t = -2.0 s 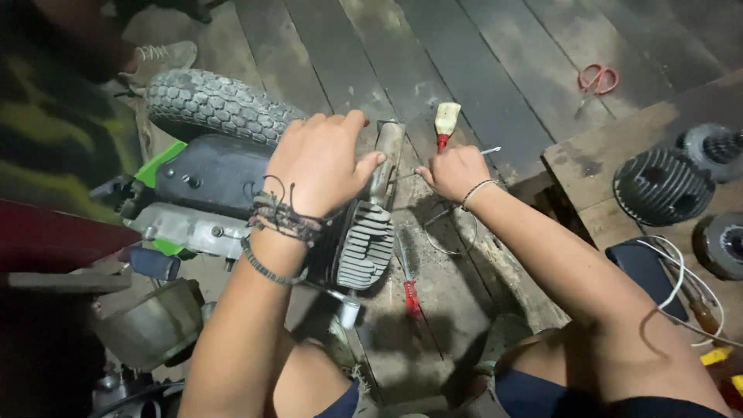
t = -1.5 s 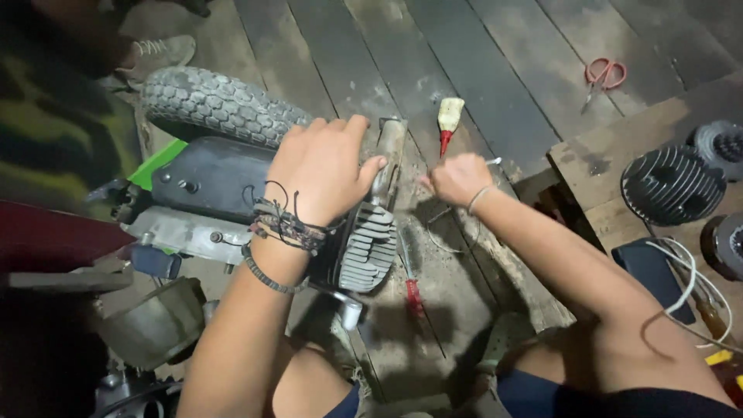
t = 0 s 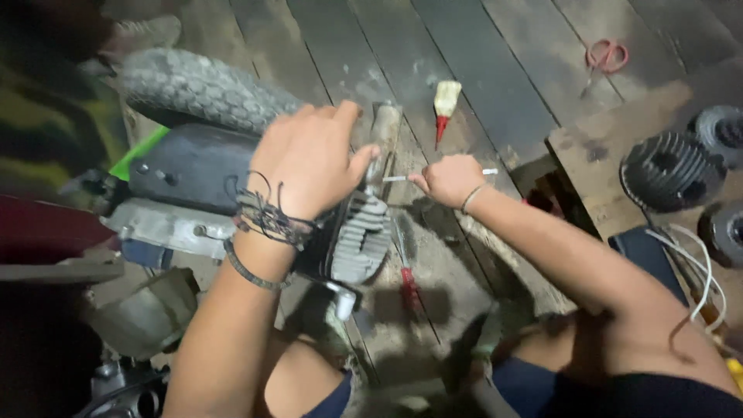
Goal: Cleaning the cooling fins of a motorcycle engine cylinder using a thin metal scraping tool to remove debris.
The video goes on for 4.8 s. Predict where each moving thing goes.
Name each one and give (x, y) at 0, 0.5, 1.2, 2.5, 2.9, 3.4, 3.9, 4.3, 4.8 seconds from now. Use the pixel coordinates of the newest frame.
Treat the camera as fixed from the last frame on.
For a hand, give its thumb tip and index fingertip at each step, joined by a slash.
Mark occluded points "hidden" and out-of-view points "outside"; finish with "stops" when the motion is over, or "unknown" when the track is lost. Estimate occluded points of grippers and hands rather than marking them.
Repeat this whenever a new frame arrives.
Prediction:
thin metal scraping tool: (439, 175) (440, 179) (443, 179) (431, 191) (434, 189) (434, 199) (437, 177) stops
right hand: (414, 180)/(436, 188) (418, 179)/(440, 190) (420, 179)/(440, 190) (418, 190)/(439, 202) (423, 186)/(442, 204) (416, 198)/(436, 212) (417, 178)/(438, 188) stops

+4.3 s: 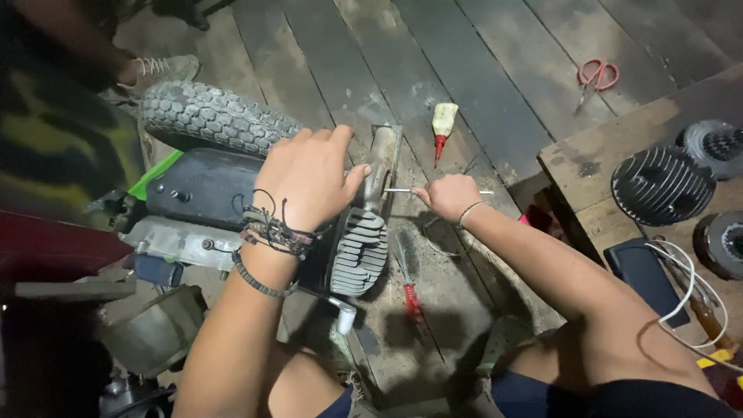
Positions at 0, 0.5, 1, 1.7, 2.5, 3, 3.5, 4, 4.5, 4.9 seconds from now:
thin metal scraping tool: (438, 192) (439, 190) (442, 175) (436, 177) (427, 197) (438, 177) (433, 175) (420, 181) (433, 160) (433, 164)
left hand: (364, 170)/(347, 143) (365, 169)/(345, 146) (363, 170)/(342, 149) (365, 169)/(344, 148) (367, 173)/(348, 155) (367, 171)/(342, 151) (368, 170)/(346, 149) (350, 162)/(333, 133) stops
right hand: (416, 193)/(436, 201) (419, 196)/(437, 202) (418, 179)/(439, 186) (413, 183)/(435, 188) (402, 196)/(423, 206) (414, 181)/(436, 187) (406, 182)/(427, 187) (394, 196)/(413, 197) (422, 168)/(430, 162) (416, 168)/(429, 167)

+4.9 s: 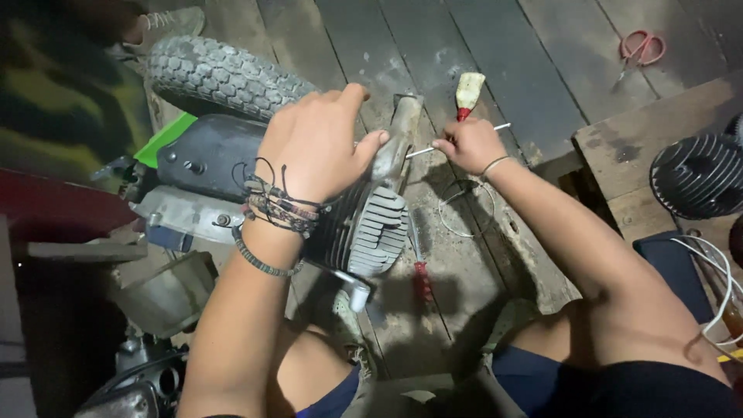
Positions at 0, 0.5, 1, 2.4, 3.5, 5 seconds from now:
thin metal scraping tool: (456, 140) (439, 168) (439, 167) (458, 154) (444, 176) (462, 149)
right hand: (437, 144)/(452, 143) (426, 171)/(434, 171) (436, 168)/(444, 179) (456, 162)/(469, 164) (445, 177)/(454, 192) (447, 154)/(466, 160)

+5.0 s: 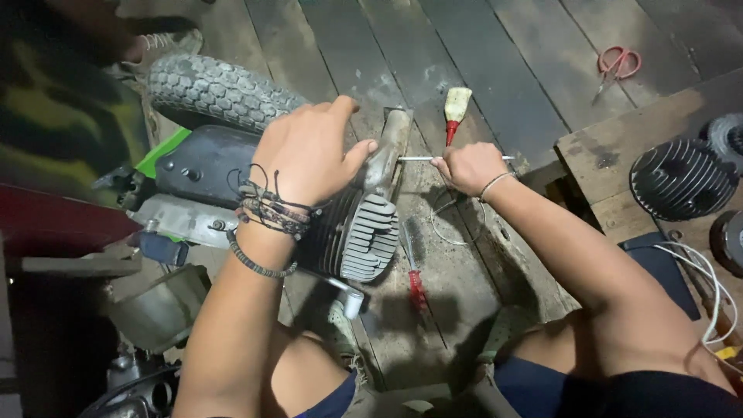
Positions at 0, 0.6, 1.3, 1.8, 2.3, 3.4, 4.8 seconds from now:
thin metal scraping tool: (450, 159) (445, 167) (434, 178) (434, 179) (432, 183) (442, 155) (436, 163)
right hand: (436, 163)/(455, 169) (432, 170)/(453, 184) (427, 182)/(445, 198) (425, 183)/(446, 197) (423, 188)/(441, 195) (419, 166)/(438, 167) (416, 178)/(431, 177)

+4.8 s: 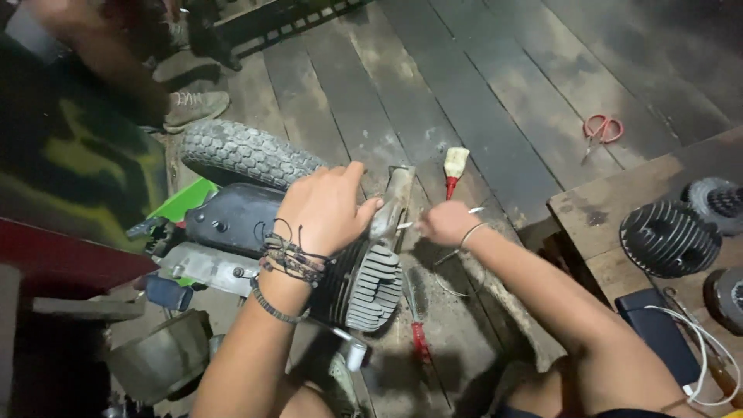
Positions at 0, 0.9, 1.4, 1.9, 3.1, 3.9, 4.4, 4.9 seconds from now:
thin metal scraping tool: (438, 217) (425, 227) (428, 217) (472, 191) (423, 239) (414, 234) stops
right hand: (419, 231)/(433, 230) (408, 233)/(415, 236) (422, 220)/(428, 223) (480, 195)/(491, 204) (424, 244)/(420, 261) (413, 237)/(414, 258) (412, 237)/(407, 255) (406, 241)/(404, 259)

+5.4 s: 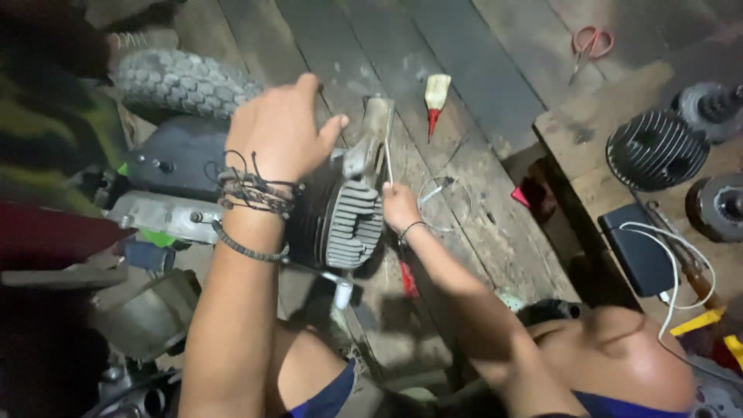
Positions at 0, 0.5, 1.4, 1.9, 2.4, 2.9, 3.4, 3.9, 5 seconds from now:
thin metal scraping tool: (390, 174) (395, 153) (382, 219) (380, 227) (381, 216) (383, 204) (402, 177) (393, 173) (415, 161)
right hand: (386, 182)/(387, 202) (392, 162)/(388, 182) (385, 227)/(382, 243) (377, 242)/(369, 247) (375, 235)/(366, 247) (384, 213)/(380, 230) (413, 190)/(419, 198) (391, 172)/(412, 190) (408, 165)/(423, 172)

